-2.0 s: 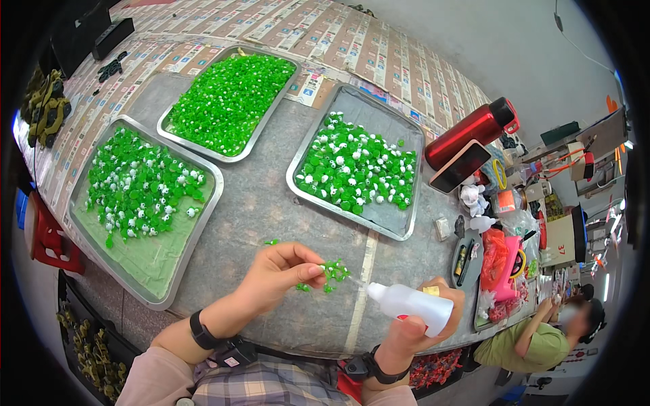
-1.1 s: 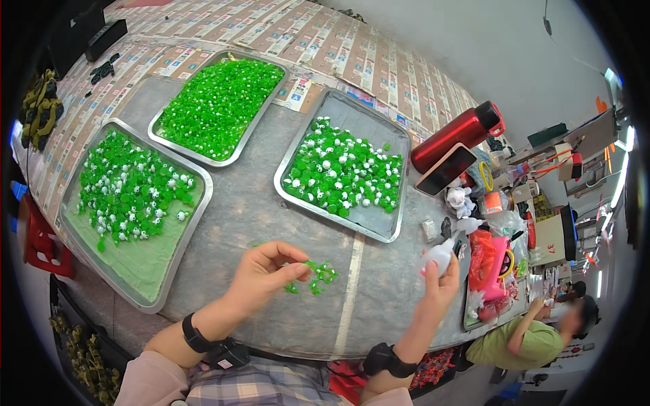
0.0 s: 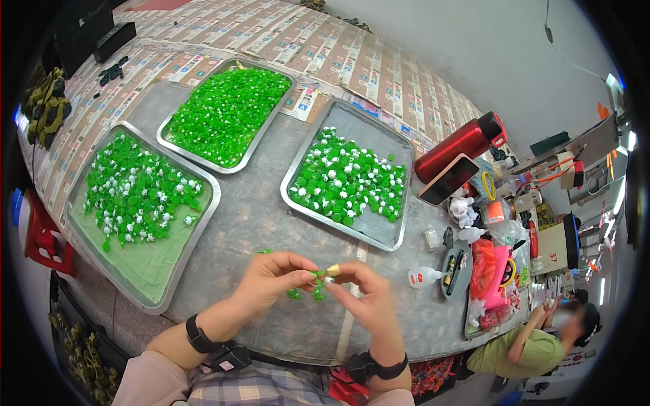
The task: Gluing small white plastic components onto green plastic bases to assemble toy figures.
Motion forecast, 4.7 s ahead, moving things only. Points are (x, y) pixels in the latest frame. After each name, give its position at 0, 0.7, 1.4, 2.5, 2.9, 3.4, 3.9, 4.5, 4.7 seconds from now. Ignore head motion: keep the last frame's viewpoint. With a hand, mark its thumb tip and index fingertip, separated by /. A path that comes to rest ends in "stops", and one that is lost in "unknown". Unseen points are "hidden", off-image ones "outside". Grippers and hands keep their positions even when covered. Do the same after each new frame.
white plastic glue bottle: (424, 276) (424, 276) (424, 276) (424, 276) (439, 275) (410, 308) (384, 303) (399, 308) (396, 307)
right hand: (331, 287)/(334, 271) (328, 284)/(331, 268) (351, 270)/(348, 258) (444, 290)/(458, 287) (426, 272)/(438, 264) (406, 333)/(422, 296) (362, 322)/(398, 292) (375, 324)/(412, 292) (396, 326)/(408, 300)

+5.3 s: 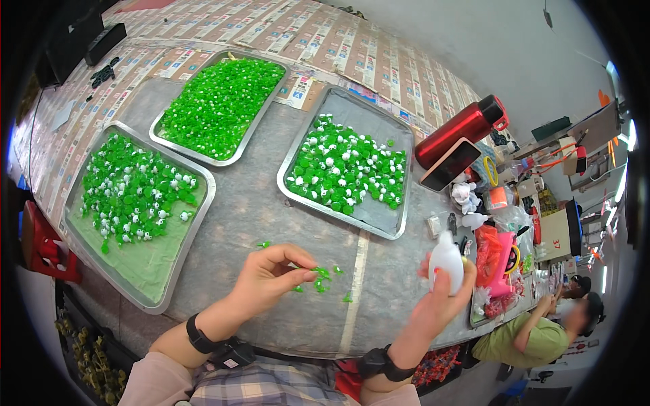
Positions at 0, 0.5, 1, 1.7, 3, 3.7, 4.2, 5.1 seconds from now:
white plastic glue bottle: (446, 264) (434, 266) (434, 266) (434, 266) (434, 266) (434, 266) (435, 263) (380, 304)
small green plastic base: (318, 271) (312, 265) (313, 264) (318, 268) (213, 207) hidden hidden hidden
white and green toy component: hidden hidden (385, 204) (337, 271) (210, 201) hidden hidden hidden
small green plastic base: hidden hidden hidden hidden hidden (325, 277) (317, 272) (311, 272)
left hand: (309, 274)/(311, 266) (306, 268)/(305, 261) (307, 267)/(309, 260) (310, 270)/(311, 265) (211, 213)/(221, 201) (314, 278)/(320, 272) (307, 270)/(316, 264) (302, 270)/(305, 268)
right hand: (449, 269)/(455, 258) (457, 257)/(479, 252) (384, 210)/(392, 202) (338, 281)/(342, 264) (369, 271)/(372, 261) (353, 282)/(356, 274) (423, 264)/(436, 254) (347, 319)/(393, 292)

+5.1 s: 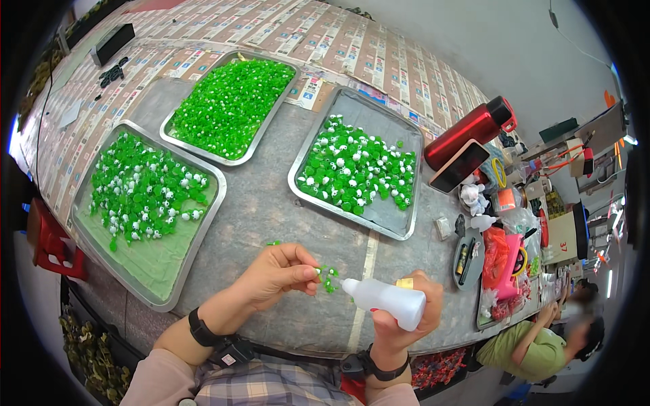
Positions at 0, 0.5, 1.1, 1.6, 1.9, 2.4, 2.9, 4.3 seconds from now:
white plastic glue bottle: (389, 300) (392, 294) (387, 298) (451, 255) (448, 265) stops
small green plastic base: (319, 271) (317, 269) (319, 270) (316, 263) (313, 261) (316, 263) (323, 266) (330, 284)
white and green toy component: hidden hidden hidden hidden hidden (408, 202) (334, 268) (336, 283)
left hand: (310, 269)/(314, 267) (309, 266)/(312, 268) (311, 271)/(314, 263) (308, 264)/(309, 257) (305, 262)/(306, 255) (308, 263)/(310, 257) (312, 265)/(316, 260) (325, 286)/(323, 279)
right hand: (355, 317)/(400, 290) (361, 311)/(411, 280) (365, 309)/(404, 283) (438, 257)/(453, 245) (464, 254)/(484, 249) (407, 207)/(414, 201) (337, 275)/(338, 260) (341, 283)/(334, 272)

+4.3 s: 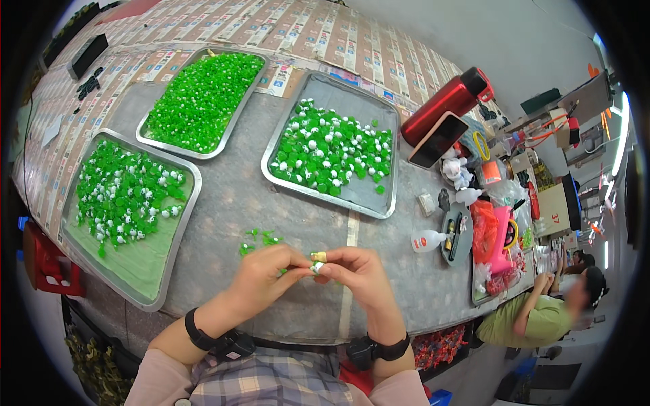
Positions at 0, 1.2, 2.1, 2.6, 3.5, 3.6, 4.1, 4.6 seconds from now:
white plastic glue bottle: (427, 241) (427, 241) (390, 282) (363, 281) (370, 277) (368, 276) (432, 240) (427, 244)
small green plastic base: hidden (293, 248) (298, 257) (300, 259) (301, 258) (302, 257) (297, 251) (298, 250)
left hand: (307, 271)/(305, 263) (288, 246)/(293, 244) (291, 257)/(295, 253) (292, 257)/(295, 255) (293, 262)/(295, 253) (293, 262)/(294, 253) (291, 255)/(290, 247) (290, 253)/(289, 246)
right hand: (323, 266)/(316, 256) (444, 249)/(462, 243) (378, 311)/(411, 266) (347, 307)/(388, 269) (356, 298)/(390, 264) (356, 297)/(392, 261) (424, 241)/(436, 231) (388, 195)/(388, 185)

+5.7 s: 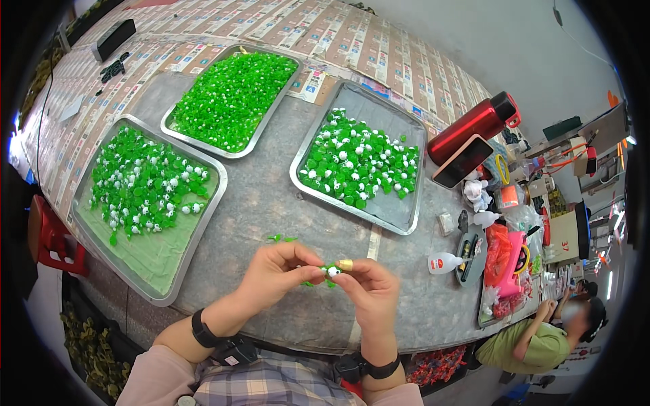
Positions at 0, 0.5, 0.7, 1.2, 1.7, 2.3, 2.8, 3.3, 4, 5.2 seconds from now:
white plastic glue bottle: (443, 263) (443, 263) (443, 263) (443, 263) (443, 263) (430, 297) (386, 300) (399, 304) (422, 299) (447, 261)
small green plastic base: hidden hidden hidden hidden (315, 265) (321, 272) (322, 273) (324, 273) (325, 274) (306, 255)
left hand: (316, 271)/(318, 264) (326, 283)/(325, 276) (322, 278)/(318, 272) (308, 275)/(315, 260) (309, 270)/(315, 260) (313, 270)/(318, 269) (313, 271)/(316, 271) (315, 273)/(318, 271) (317, 274)/(319, 268) (300, 256)/(297, 253)
right hand: (338, 279)/(341, 264) (342, 281)/(337, 267) (350, 277)/(343, 266) (340, 291)/(344, 282) (445, 263)/(462, 257) (413, 321)/(443, 283) (348, 317)/(404, 283) (367, 322)/(418, 287) (426, 314)/(438, 284) (481, 256)/(488, 252)

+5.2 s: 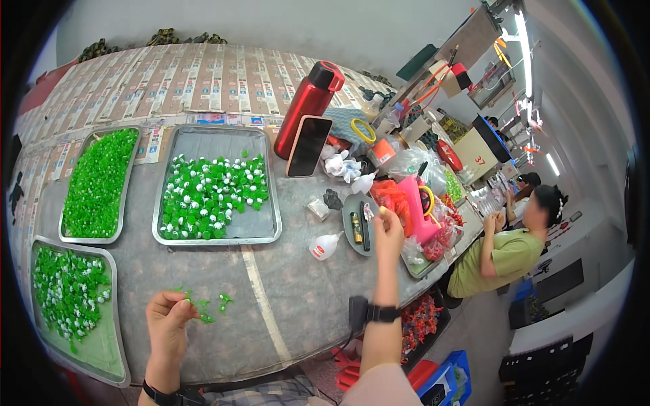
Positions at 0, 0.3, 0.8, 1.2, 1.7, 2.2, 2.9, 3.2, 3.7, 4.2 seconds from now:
small green plastic base: (190, 297) (191, 297) (203, 301) (207, 299) (199, 300) (201, 303) (203, 305) (205, 310) (201, 305) (200, 301)
crumpled white tissue: hidden (366, 207) (238, 298) (250, 283) (369, 229) stops
left hand: (185, 301)/(183, 299) (187, 299)/(185, 297) (198, 305)/(202, 304) (203, 304)/(203, 304) (193, 302)/(193, 301) (196, 306)/(196, 303) (198, 310)/(197, 309) (200, 313)/(200, 310) (198, 309)/(198, 308) (195, 306)/(195, 303)
right hand: (374, 218)/(382, 211) (373, 208)/(376, 207) (248, 310)/(242, 303) (262, 298)/(255, 291) (377, 223)/(398, 206) (242, 170)/(251, 158) (254, 153)/(250, 146) (255, 181)/(250, 172) (278, 192)/(278, 184) (267, 199)/(268, 194)

